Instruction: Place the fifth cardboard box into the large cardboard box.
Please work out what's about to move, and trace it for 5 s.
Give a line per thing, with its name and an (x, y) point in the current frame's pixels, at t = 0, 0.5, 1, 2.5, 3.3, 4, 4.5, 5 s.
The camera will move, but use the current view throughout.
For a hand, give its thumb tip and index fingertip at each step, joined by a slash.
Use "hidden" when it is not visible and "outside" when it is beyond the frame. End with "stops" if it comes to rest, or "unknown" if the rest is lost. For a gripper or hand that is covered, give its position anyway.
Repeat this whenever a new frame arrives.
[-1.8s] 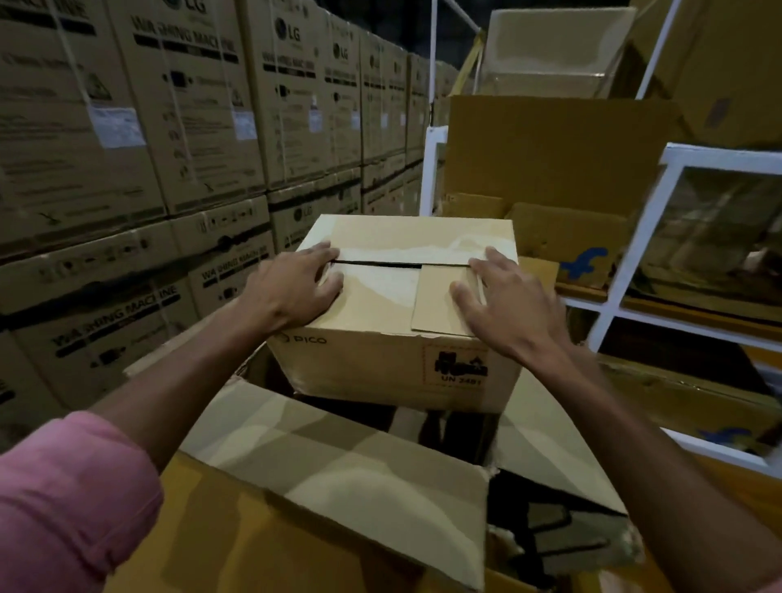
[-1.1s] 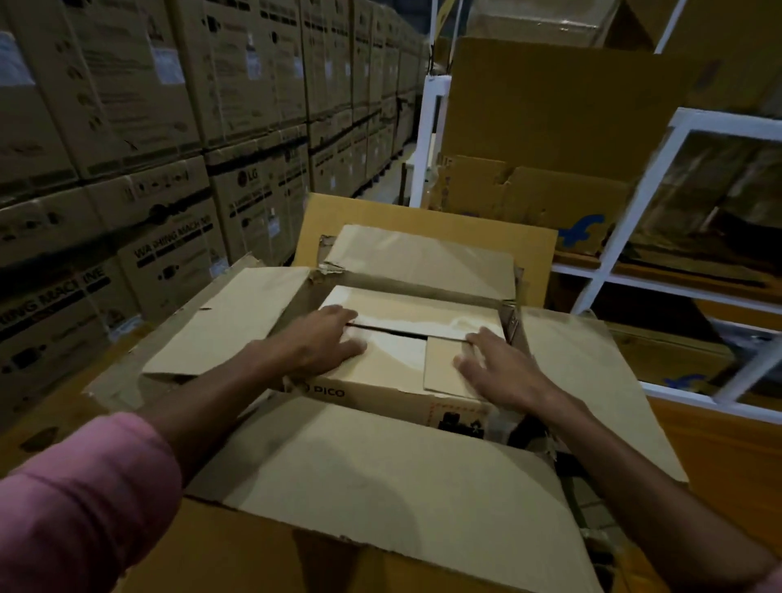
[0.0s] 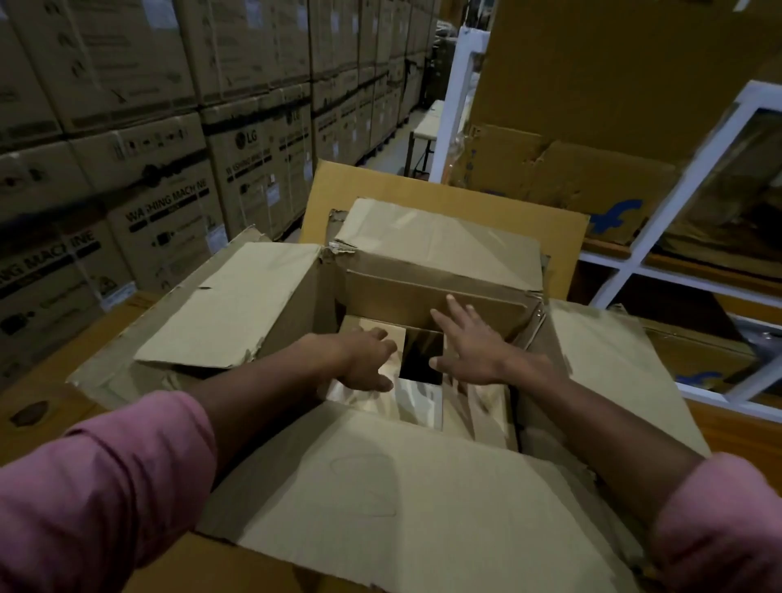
small PICO cardboard box: (422, 373) (421, 367) (421, 368) (433, 382) (431, 373) (421, 364) (427, 361) (437, 367)
left hand: (390, 382)/(393, 347) (389, 399)/(389, 370) (403, 374)/(402, 342) (450, 397)/(445, 381) (420, 438)/(429, 421) (367, 368)/(357, 344) (391, 370)/(372, 349) (413, 368)/(394, 357)
right hand: (432, 361)/(435, 307) (437, 342)/(437, 299) (441, 340)/(443, 305) (486, 356)/(472, 336) (456, 367)/(454, 324) (466, 348)/(465, 310) (480, 328)/(481, 308) (492, 318)/(500, 319)

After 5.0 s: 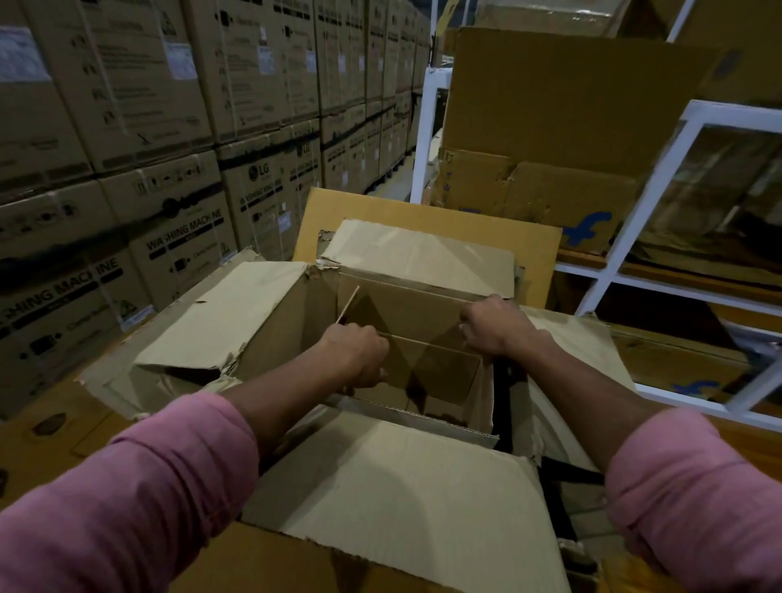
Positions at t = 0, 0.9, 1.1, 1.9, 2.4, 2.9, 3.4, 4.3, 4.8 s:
small PICO cardboard box: (409, 370) (402, 368) (401, 367) (401, 368) (392, 364) (392, 362) (396, 363) stops
left hand: (384, 370)/(368, 361) (360, 366)/(342, 355) (362, 365)/(346, 352) (361, 361)/(344, 351) (352, 333)/(345, 330) (353, 334)/(346, 327) (360, 339)/(353, 329) (360, 349)/(353, 338) (366, 346)/(360, 336)
right hand: (462, 324)/(472, 326) (443, 323)/(450, 330) (443, 322)/(452, 336) (432, 337)/(439, 340) (356, 404)/(364, 387) (361, 394)/(371, 370) (362, 394)/(374, 375) (357, 389)/(378, 385) (383, 358)/(390, 353)

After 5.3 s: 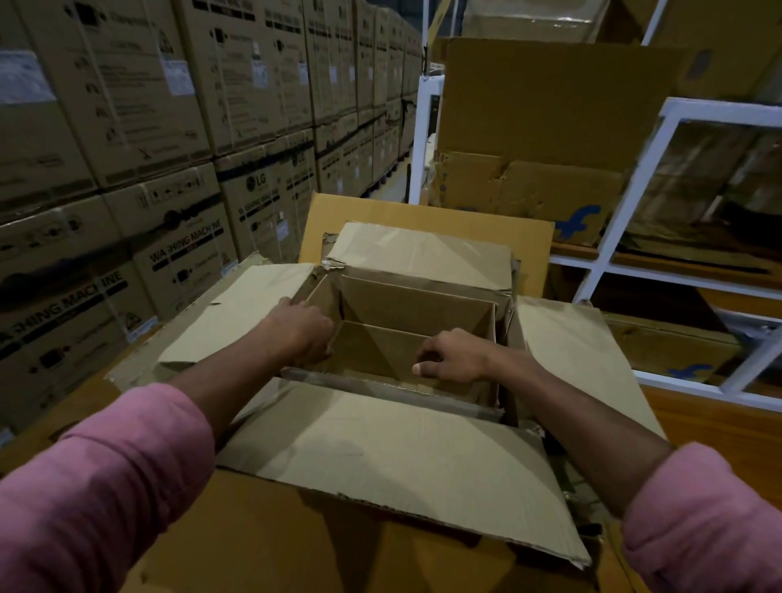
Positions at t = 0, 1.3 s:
left hand: (329, 350)/(317, 343) (355, 340)/(346, 327)

